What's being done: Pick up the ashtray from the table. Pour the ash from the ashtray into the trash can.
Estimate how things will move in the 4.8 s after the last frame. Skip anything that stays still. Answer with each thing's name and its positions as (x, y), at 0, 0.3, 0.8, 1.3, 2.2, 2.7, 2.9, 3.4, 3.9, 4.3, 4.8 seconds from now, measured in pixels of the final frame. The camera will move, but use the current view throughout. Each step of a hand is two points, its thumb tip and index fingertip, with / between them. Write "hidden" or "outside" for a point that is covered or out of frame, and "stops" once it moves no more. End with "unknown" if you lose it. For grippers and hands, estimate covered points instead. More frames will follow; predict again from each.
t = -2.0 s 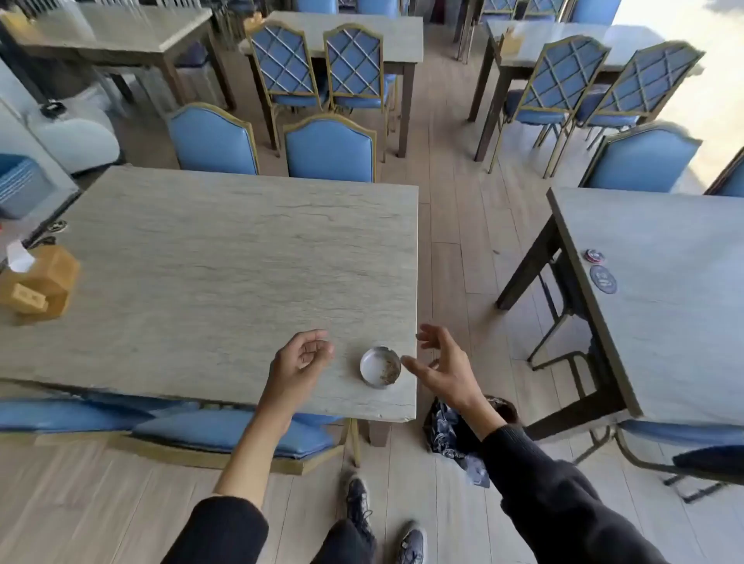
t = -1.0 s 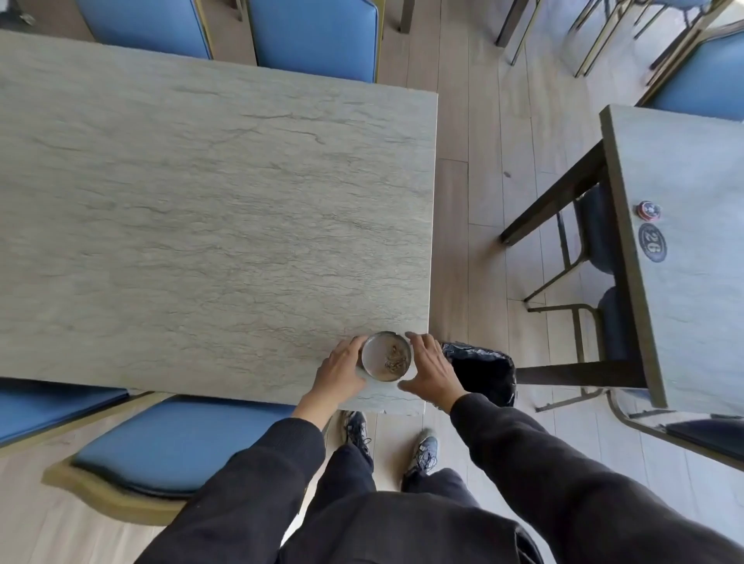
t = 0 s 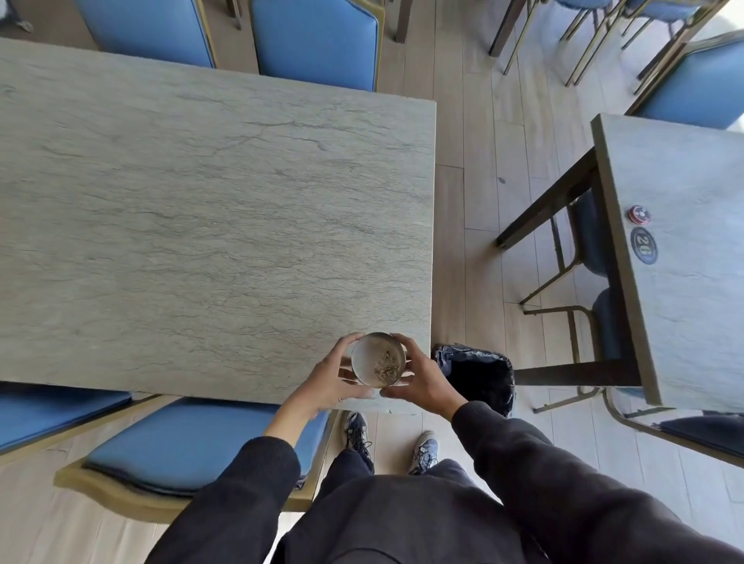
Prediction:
round metal ashtray: (378, 359) (385, 356) (443, 360) (556, 380) (514, 391) (492, 397) (493, 393) (477, 391) (471, 384) (474, 384) (477, 382)
left hand: (376, 393)/(366, 337) (363, 356)/(370, 333) (422, 356)/(429, 334) (540, 376)/(543, 357) (495, 385)/(501, 374) (472, 398)/(481, 386) (471, 397)/(480, 383) (470, 389)/(464, 383) (473, 381)/(462, 369) (475, 379)/(465, 369) (482, 375)/(469, 371)
right hand: (384, 394)/(392, 337) (392, 392)/(400, 333) (443, 399)/(454, 332) (555, 417)/(564, 357) (508, 413)/(522, 376) (485, 414)/(500, 386) (484, 406)/(501, 384) (473, 408)/(481, 382) (469, 397)/(476, 385) (474, 394)/(473, 388) (482, 386)/(477, 388)

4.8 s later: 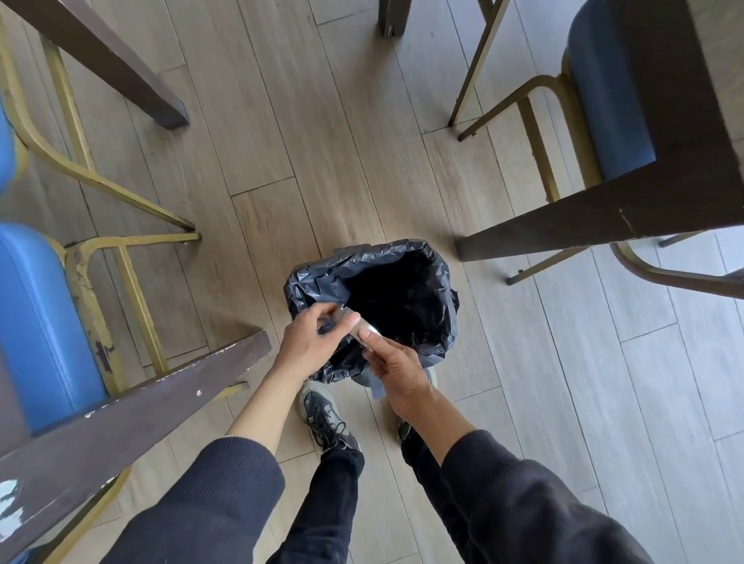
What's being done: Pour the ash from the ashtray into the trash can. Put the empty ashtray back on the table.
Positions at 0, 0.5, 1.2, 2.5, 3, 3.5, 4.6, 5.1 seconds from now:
round metal ashtray: (356, 327) (354, 331) (336, 318) (356, 321) (351, 323) (355, 320) (356, 323) (368, 330)
left hand: (356, 314)/(341, 307) (345, 309)/(339, 312) (329, 295)/(330, 287) (373, 312)/(359, 290) (370, 312)/(353, 291) (375, 325)/(357, 297) (341, 312)/(346, 295) (345, 336)/(345, 312)
right hand: (359, 338)/(356, 341) (339, 337)/(345, 343) (336, 334)/(337, 327) (419, 344)/(414, 332) (417, 343)/(412, 332) (416, 344)/(411, 334) (377, 340)/(371, 328) (357, 367)/(390, 316)

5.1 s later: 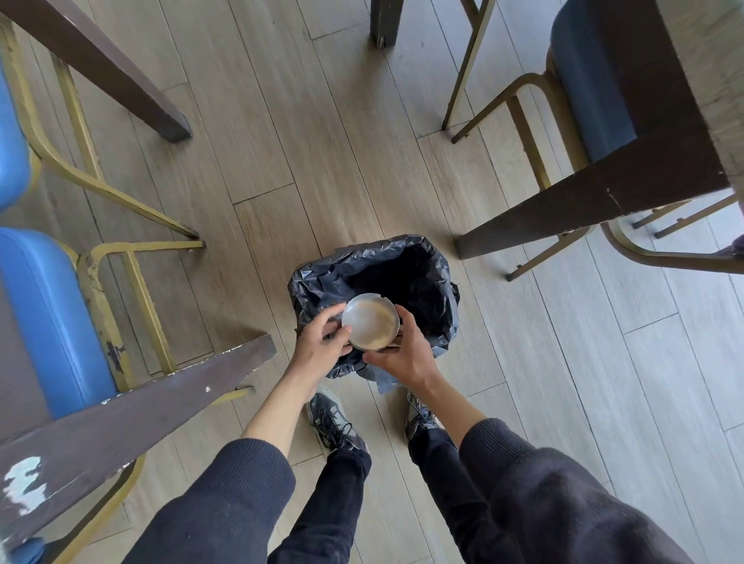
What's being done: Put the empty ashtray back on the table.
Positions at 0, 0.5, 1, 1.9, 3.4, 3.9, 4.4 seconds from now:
round metal ashtray: (371, 322) (373, 338) (402, 494) hidden hidden hidden outside
left hand: (349, 329)/(348, 306) (378, 386)/(342, 326) outside/(310, 448) unknown
right hand: (362, 359)/(392, 309) (372, 386)/(394, 311) outside/(414, 381) unknown

